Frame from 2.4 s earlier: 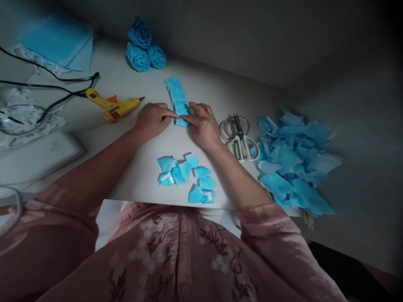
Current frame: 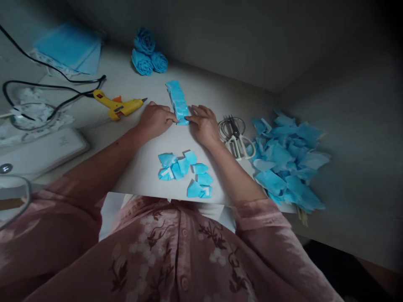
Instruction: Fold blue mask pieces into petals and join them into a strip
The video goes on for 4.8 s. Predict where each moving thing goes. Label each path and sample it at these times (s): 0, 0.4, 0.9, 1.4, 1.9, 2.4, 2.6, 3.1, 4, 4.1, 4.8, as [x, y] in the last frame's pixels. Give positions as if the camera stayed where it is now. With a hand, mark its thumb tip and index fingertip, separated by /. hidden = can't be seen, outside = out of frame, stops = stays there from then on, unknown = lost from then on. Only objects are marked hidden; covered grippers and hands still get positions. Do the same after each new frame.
blue mask petal: [191, 157] [191, 157] [191, 157] [191, 157] [191, 157] [193, 155] [187, 144] [190, 113] [192, 120] stops
left hand: [170, 119]/[177, 122] [170, 118]/[178, 122] [173, 116]/[175, 116] [177, 110]/[173, 119] [180, 112]/[176, 121] [188, 121]/[183, 127] [192, 118]/[188, 129] [187, 104]/[183, 119] [189, 121]/[183, 125] stops
right hand: [198, 124]/[185, 117] [197, 123]/[183, 117] [207, 105]/[206, 115] [207, 167]/[200, 162] [207, 152]/[206, 150] [196, 151]/[196, 151] [189, 140]/[194, 142] [197, 117]/[190, 119] [186, 126]/[196, 133] [186, 126]/[196, 134] [190, 123]/[194, 131]

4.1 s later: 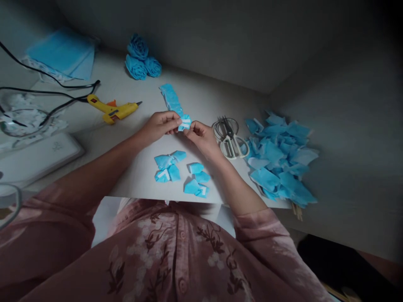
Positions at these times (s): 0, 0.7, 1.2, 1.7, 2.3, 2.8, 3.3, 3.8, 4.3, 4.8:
right hand: [179, 128]/[190, 135] [183, 124]/[189, 133] [185, 124]/[190, 132] [183, 124]/[190, 133] [188, 121]/[190, 127] [188, 123]/[190, 128] [185, 124]/[187, 130] [185, 126]/[186, 132] [184, 125]/[186, 131] [186, 123]/[187, 129]

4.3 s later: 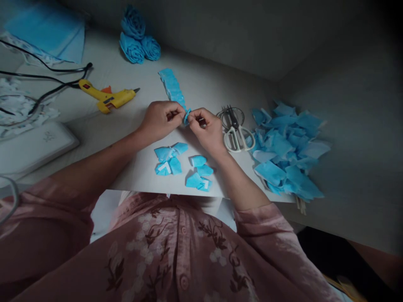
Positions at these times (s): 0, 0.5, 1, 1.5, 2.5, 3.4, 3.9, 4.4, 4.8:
blue mask petal: [187, 116] [183, 114] [183, 118] [182, 115] [186, 112] [188, 108] [194, 104] [189, 106] [190, 108]
left hand: [181, 115]/[181, 120] [183, 111]/[179, 113] [181, 117]/[182, 117] [180, 114]/[178, 114] [183, 117]/[182, 118] [170, 103]/[174, 106] unknown
right hand: [186, 114]/[189, 122] [188, 112]/[189, 120] [185, 117]/[189, 125] [186, 115]/[187, 120] [186, 114]/[188, 121] [193, 107]/[194, 115] [199, 106]/[200, 111] [195, 108]/[196, 114] [196, 108]/[195, 114]

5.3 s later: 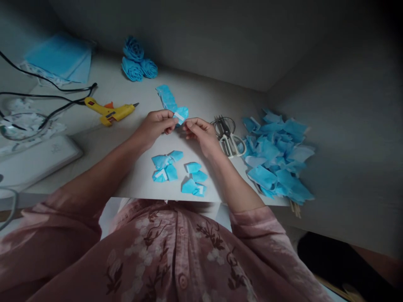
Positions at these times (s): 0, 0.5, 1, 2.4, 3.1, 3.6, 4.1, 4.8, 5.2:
blue mask petal: [181, 115] [183, 119] [183, 120] [183, 118] [186, 117] [178, 122] [177, 125] [176, 134] [177, 125]
right hand: [185, 121]/[183, 125] [184, 120]/[187, 128] [182, 122]/[185, 129] [186, 119]/[188, 127] [187, 118]/[190, 125] [181, 126]/[182, 129] [184, 122]/[180, 125] [179, 130]/[181, 128] [180, 124]/[182, 121]

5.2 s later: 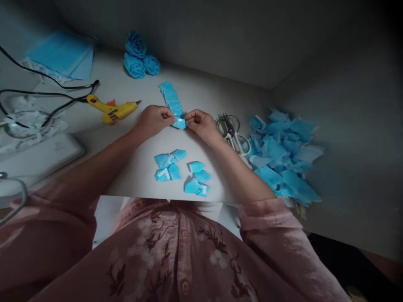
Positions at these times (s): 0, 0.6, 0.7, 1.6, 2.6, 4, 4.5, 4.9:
blue mask petal: [180, 123] [178, 116] [178, 115] [177, 118] [178, 120] [176, 122] [173, 124] [173, 124]
left hand: [174, 120]/[173, 122] [172, 123]/[172, 126] [171, 123]/[171, 126] [170, 122]/[170, 126] [165, 122]/[173, 124] [170, 123]/[174, 125] [168, 123]/[172, 119] [165, 119]/[171, 113]
right hand: [183, 122]/[185, 119] [186, 123]/[187, 124] [186, 122]/[187, 124] [192, 126]/[179, 123] [197, 125]/[183, 120] [193, 124]/[182, 119] [196, 120]/[186, 114] [203, 164]/[198, 162]

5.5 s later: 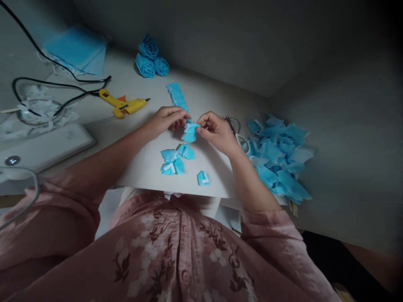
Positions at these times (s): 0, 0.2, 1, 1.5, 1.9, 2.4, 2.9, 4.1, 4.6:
blue mask petal: [193, 128] [193, 118] [205, 123] [192, 117] [191, 115] [193, 117] [194, 119] [192, 128] [191, 124]
blue mask petal: [189, 137] [190, 130] [158, 185] [158, 185] [155, 191] [184, 155] [184, 150] stops
left hand: [186, 112]/[190, 119] [192, 126]/[196, 114] [192, 117]/[194, 133] [188, 122]/[182, 125] [185, 119]/[181, 122] [188, 121]/[184, 124] [190, 123]/[184, 125] [189, 128]/[184, 129] [186, 118]/[186, 120]
right hand: [194, 129]/[197, 126] [194, 120]/[195, 112] [205, 122]/[204, 121] [205, 124]/[197, 120] [155, 197]/[150, 197] [189, 156]/[183, 154] [205, 124]/[198, 126] [191, 128]/[195, 133] [191, 124]/[195, 131]

